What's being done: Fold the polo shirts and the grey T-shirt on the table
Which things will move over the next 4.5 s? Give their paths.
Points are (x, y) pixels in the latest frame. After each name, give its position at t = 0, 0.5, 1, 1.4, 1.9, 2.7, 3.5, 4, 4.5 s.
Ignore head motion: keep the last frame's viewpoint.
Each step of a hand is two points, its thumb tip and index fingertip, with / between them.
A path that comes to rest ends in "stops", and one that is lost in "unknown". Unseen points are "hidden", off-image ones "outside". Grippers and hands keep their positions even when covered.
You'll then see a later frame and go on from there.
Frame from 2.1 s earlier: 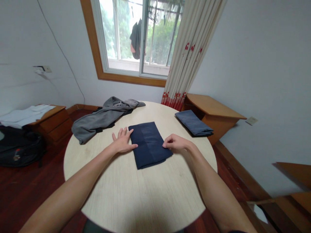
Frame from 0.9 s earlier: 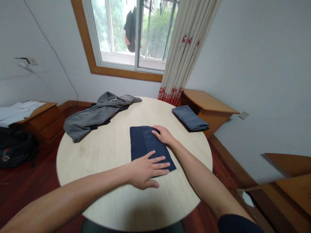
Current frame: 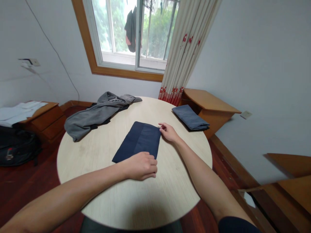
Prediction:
folded navy polo shirt: (140, 143) (140, 143) (140, 146) (139, 145) (142, 156) stops
left hand: (157, 177)/(152, 174) (154, 177)/(151, 179) (155, 164)/(155, 147) (141, 142)/(140, 132) (131, 134)/(130, 138) (138, 135)/(137, 133) (141, 149)/(143, 136) (130, 133)/(126, 132) (128, 132)/(125, 133)
right hand: (160, 129)/(157, 125) (160, 130)/(157, 128) (146, 134)/(143, 129) (153, 128)/(152, 125) (155, 127)/(153, 126) (156, 129)/(154, 128) stops

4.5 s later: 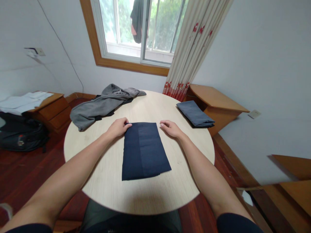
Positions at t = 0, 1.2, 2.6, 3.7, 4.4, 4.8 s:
folded navy polo shirt: (144, 150) (150, 134) (153, 130) (198, 110) stops
left hand: (131, 124)/(128, 126) (142, 126)/(141, 120) (144, 130)/(144, 132) (177, 127)/(174, 128) (108, 107)/(106, 103) (100, 110)/(101, 111)
right hand: (160, 125)/(159, 124) (157, 122)/(157, 117) (162, 118)/(163, 113) (189, 108)/(191, 109) (154, 126)/(155, 121) (154, 127)/(155, 122)

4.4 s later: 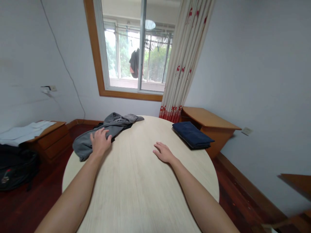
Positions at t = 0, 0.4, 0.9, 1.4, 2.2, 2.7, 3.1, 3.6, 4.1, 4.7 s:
grey printed T-shirt: (107, 129) (106, 131) (124, 136) (126, 141) (130, 143) (130, 141) (130, 141) (136, 140) stops
left hand: (110, 135)/(109, 131) (102, 137)/(103, 138) (141, 149)/(143, 152) (126, 146)/(124, 144) (130, 176)/(142, 155) (143, 162)/(146, 154) (144, 160)/(146, 152) (128, 138)/(126, 143) (130, 140)/(127, 143) (128, 137)/(126, 134)
right hand: (154, 150)/(154, 145) (154, 151)/(154, 145) (154, 151)/(154, 145) (154, 151)/(154, 145) (149, 151)/(144, 143) (149, 154)/(140, 150) (151, 152)/(145, 150) (163, 144)/(161, 142) (167, 142)/(164, 141) (165, 146)/(160, 144)

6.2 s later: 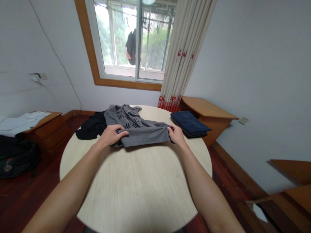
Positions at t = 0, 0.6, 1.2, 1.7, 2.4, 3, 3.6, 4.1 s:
grey printed T-shirt: (135, 127) (135, 127) (135, 127) (136, 167) (138, 164) (144, 163) (144, 161) (142, 165)
left hand: (128, 132)/(125, 133) (126, 132)/(122, 135) (103, 125)/(101, 129) unknown
right hand: (168, 127)/(166, 129) (175, 125)/(173, 125) (180, 126)/(179, 126) (201, 168)/(195, 166) (161, 138)/(157, 135) (170, 138)/(170, 135) (175, 113)/(174, 112) (191, 121)/(193, 122)

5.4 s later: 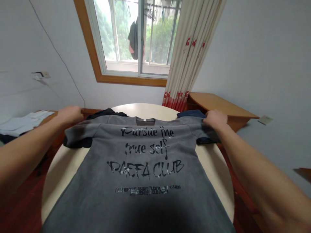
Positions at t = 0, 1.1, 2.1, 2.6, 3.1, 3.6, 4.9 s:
grey printed T-shirt: (144, 172) (147, 157) (146, 162) (145, 163) (142, 169) (141, 169) (144, 167)
left hand: (93, 114)/(88, 116) (126, 102)/(123, 101) (140, 123)/(137, 118) (140, 123)/(138, 118) (125, 143)/(124, 136) (139, 151)/(139, 142) (110, 150)/(110, 144)
right hand: (204, 120)/(205, 117) (169, 104)/(171, 104) (147, 125)/(150, 120) (155, 122)/(157, 119) (160, 141)/(161, 135) (152, 143)/(154, 137) (178, 148)/(179, 142)

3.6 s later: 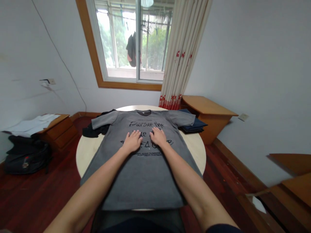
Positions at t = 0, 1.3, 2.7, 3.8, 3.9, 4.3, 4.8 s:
left hand: (141, 138)/(141, 133) (119, 140)/(118, 136) (116, 136)/(118, 139) (132, 147)/(131, 138) (132, 148)/(131, 139) (140, 158)/(141, 145) (137, 152)/(140, 145)
right hand: (151, 134)/(152, 130) (171, 137)/(172, 134) (171, 137)/(172, 134) (163, 140)/(165, 134) (163, 140)/(165, 135) (155, 148)/(152, 140) (156, 149)/(153, 146)

